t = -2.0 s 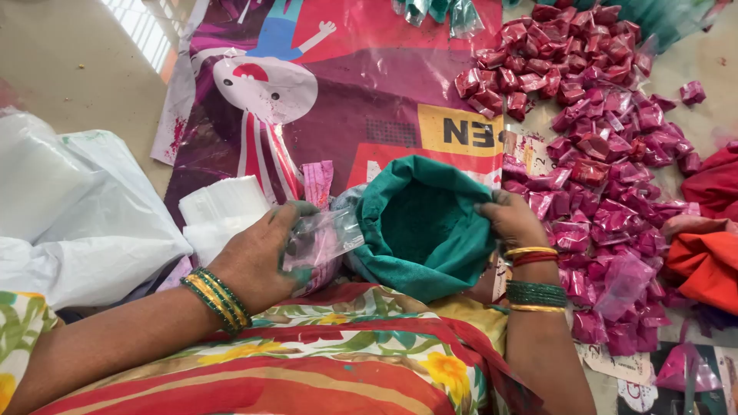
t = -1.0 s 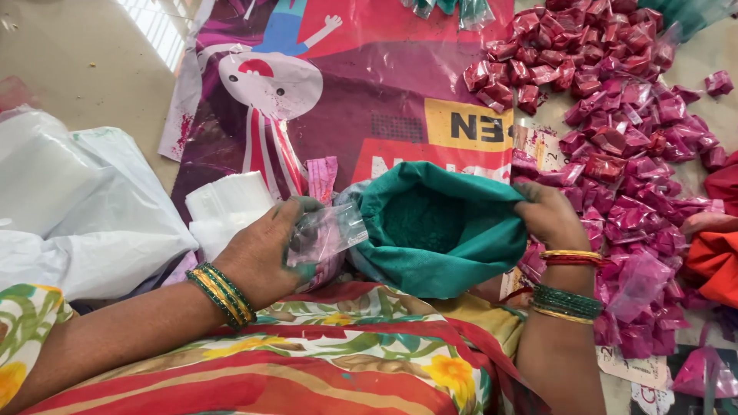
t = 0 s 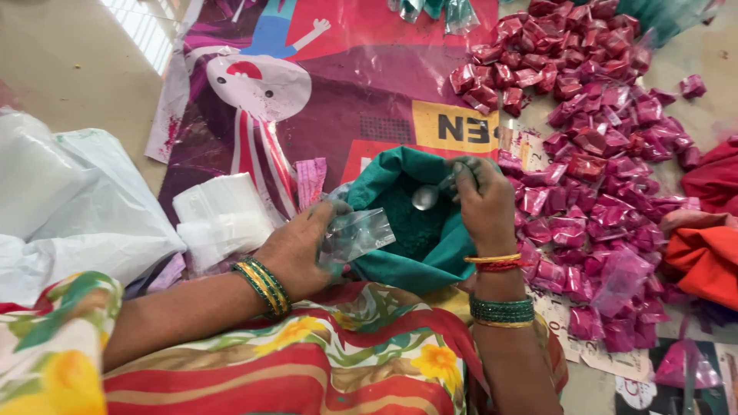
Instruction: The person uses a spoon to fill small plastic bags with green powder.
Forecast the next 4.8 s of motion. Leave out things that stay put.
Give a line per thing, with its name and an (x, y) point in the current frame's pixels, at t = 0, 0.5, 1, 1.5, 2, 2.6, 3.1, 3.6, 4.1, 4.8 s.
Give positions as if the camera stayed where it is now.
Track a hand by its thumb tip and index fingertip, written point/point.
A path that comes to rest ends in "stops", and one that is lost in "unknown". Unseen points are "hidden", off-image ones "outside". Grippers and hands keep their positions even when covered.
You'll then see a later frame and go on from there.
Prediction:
metal spoon: (441, 189) (441, 190) (440, 191) (426, 198) (435, 182) (439, 188) (439, 187) (377, 226) (437, 193) (434, 195)
small clear plastic bag: (357, 235) (369, 243) (362, 240) (363, 239) (348, 234) (350, 234) (355, 235) (349, 237) (342, 234) (350, 236)
left hand: (346, 268)/(345, 209) (365, 275)/(357, 220) (364, 276)/(351, 222) (369, 279)/(351, 215) (358, 271)/(334, 210) (360, 274)/(336, 212) (362, 275)/(342, 214) (362, 274)/(338, 207) (355, 270)/(327, 207) (359, 273)/(334, 209)
right hand: (458, 165)/(452, 162) (445, 183)/(442, 183) (464, 175)/(459, 174) (452, 181)/(443, 174) (467, 174)/(462, 169) (441, 183)/(435, 182) (465, 171)/(460, 172) (386, 241)/(370, 230) (449, 180)/(445, 178) (456, 179)/(451, 178)

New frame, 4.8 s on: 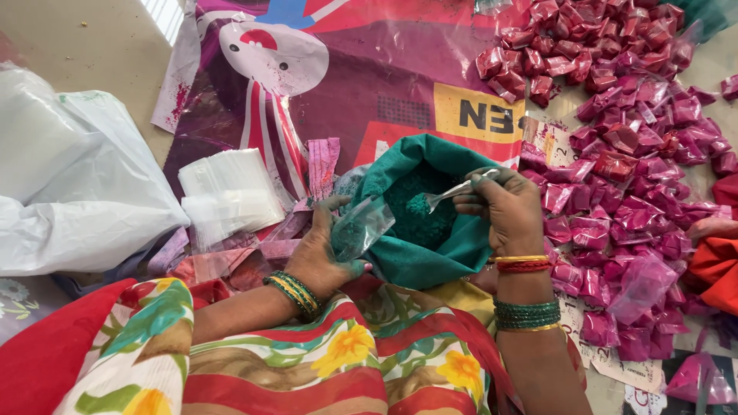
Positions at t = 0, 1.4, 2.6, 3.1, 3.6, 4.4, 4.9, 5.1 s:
small clear plastic bag: (361, 228) (352, 227) (357, 228) (355, 228) (358, 209) (360, 205) (348, 241) (357, 231)
left hand: (367, 268)/(346, 198) (363, 263)/(336, 194) (367, 266)/(341, 195) (372, 261)/(335, 189) (325, 227)/(342, 217) (324, 232)/(322, 224) (312, 230)/(333, 216) (321, 224)/(338, 222)
right hand: (478, 176)/(473, 175) (452, 185)/(447, 187) (479, 189)/(472, 177) (375, 276)/(370, 227) (391, 225)/(381, 215) (394, 213)/(385, 203) (469, 185)/(470, 178) (442, 224)/(451, 209)

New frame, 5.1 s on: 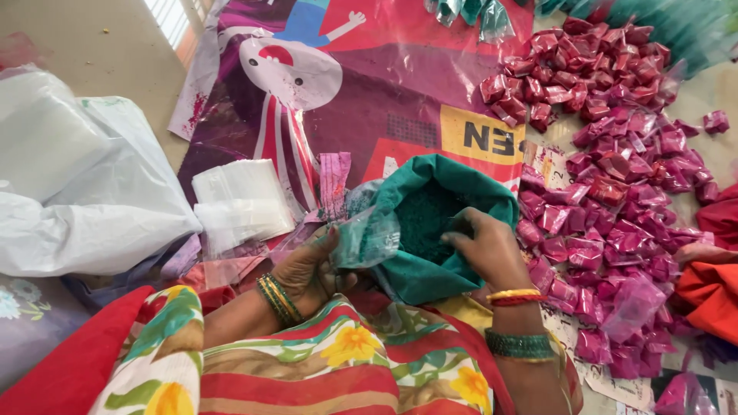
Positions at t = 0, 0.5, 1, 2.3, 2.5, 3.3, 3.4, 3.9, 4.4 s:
metal spoon: hidden hidden (460, 210) (459, 209) (386, 242) hidden hidden hidden hidden
small clear plastic bag: (367, 241) (362, 244) (360, 241) (360, 241) (355, 238) (352, 215) (350, 193) outside outside
left hand: (332, 233)/(347, 232) (318, 220)/(343, 241) (320, 222)/(341, 239) (314, 219)/(343, 239) (296, 211)/(340, 234) (332, 226)/(345, 235) (333, 223)/(340, 230) (331, 256)/(334, 252) unknown
right hand: (448, 237)/(457, 223) (440, 219)/(445, 213) (453, 209)/(459, 213) (489, 197)/(494, 201) (402, 261)/(403, 253) (360, 249)/(375, 233) (375, 210)/(387, 208) outside (397, 106)/(390, 97)

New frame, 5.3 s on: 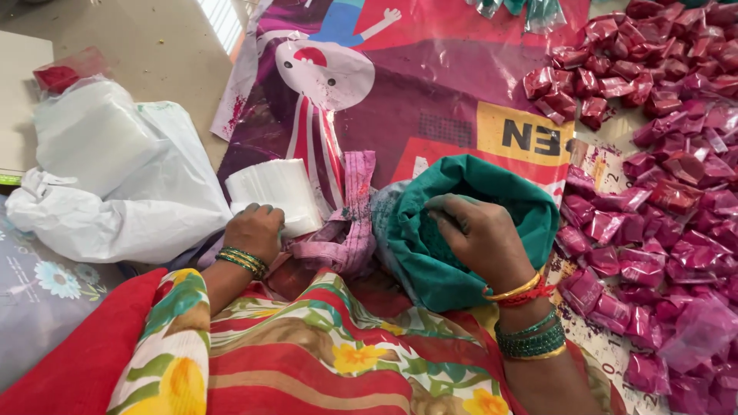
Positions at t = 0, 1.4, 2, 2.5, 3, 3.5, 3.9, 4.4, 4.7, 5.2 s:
small clear plastic bag: hidden (423, 249) (408, 239) (399, 287) (396, 256) (402, 264) (394, 261) (393, 255) (395, 251) (391, 244)
left hand: (275, 230)/(277, 225) (389, 222)/(392, 228) (386, 232)/(374, 233) (381, 243)/(376, 244) (394, 254)/(385, 242) (390, 292)/(426, 223) (381, 278)/(396, 228) (380, 276)/(394, 227) (385, 277)/(394, 223) (387, 283)/(384, 229)
right hand: (434, 220)/(430, 204) (427, 247)/(433, 251) (415, 255)/(397, 228) (409, 271)/(397, 267) (400, 284)/(398, 273) (409, 297)/(383, 278) (434, 295)/(418, 272) (460, 205)/(464, 201) (454, 195)/(463, 188) (497, 194)/(500, 194)

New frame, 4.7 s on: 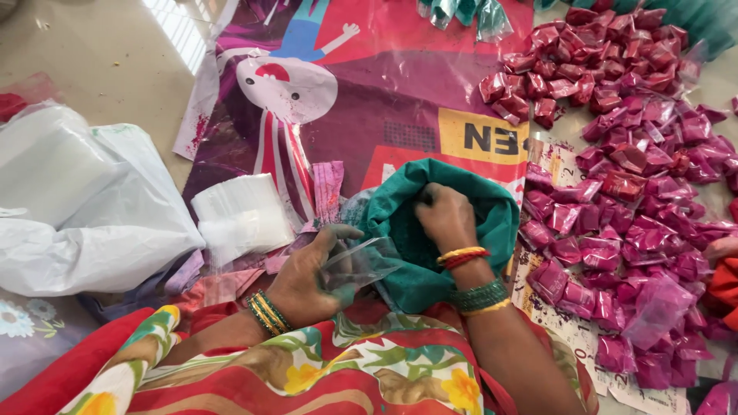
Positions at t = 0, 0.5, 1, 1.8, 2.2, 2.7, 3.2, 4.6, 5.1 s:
metal spoon: hidden (455, 204) (453, 214) (391, 258) (452, 203) (446, 209) (448, 213) (454, 210) (448, 214)
small clear plastic bag: (361, 263) (357, 256) (367, 259) (364, 264) (359, 265) (359, 266) (364, 266) (360, 298) (366, 321)
left hand: (353, 290)/(358, 236) (356, 296)/(350, 242) (366, 304)/(360, 252) (365, 312)/(364, 257) (360, 310)/(361, 253) (360, 312)/(359, 256) (364, 314)/(365, 254) (359, 345)/(367, 269) (346, 369)/(376, 315)
right hand: (418, 202)/(426, 195) (457, 198)/(460, 198) (479, 194)/(482, 197) (429, 251)/(427, 245) (486, 194)/(485, 194) (447, 203)/(450, 204) (474, 194)/(479, 193) (476, 195)/(479, 194) (451, 208)/(454, 207)

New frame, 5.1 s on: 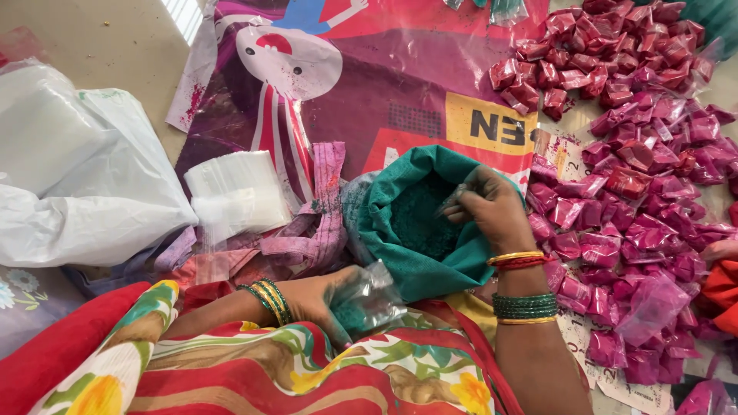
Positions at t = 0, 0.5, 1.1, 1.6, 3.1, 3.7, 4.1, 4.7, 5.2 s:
metal spoon: (454, 198) (462, 193) (451, 198) (399, 239) (464, 188) (386, 241) (475, 193) hidden hidden
small clear plastic bag: (367, 302) (370, 269) (371, 246) (368, 234) (363, 234) (366, 231) (369, 221) (368, 232) (380, 229)
left hand: (345, 349)/(376, 296) (358, 322)/(376, 248) (362, 297)/(377, 224) (360, 285)/(376, 206) (357, 281)/(369, 214) (362, 277)/(376, 199) (362, 272)/(366, 185) (374, 273)/(355, 184) (350, 255)/(361, 220)
right hand: (458, 192)/(461, 191) (496, 177)/(501, 173) (495, 180)/(498, 173) (433, 246)/(433, 238) (509, 171)/(513, 167) (415, 267)/(421, 262) (509, 195)/(509, 187) (376, 240)/(378, 235) (426, 248)/(417, 233)

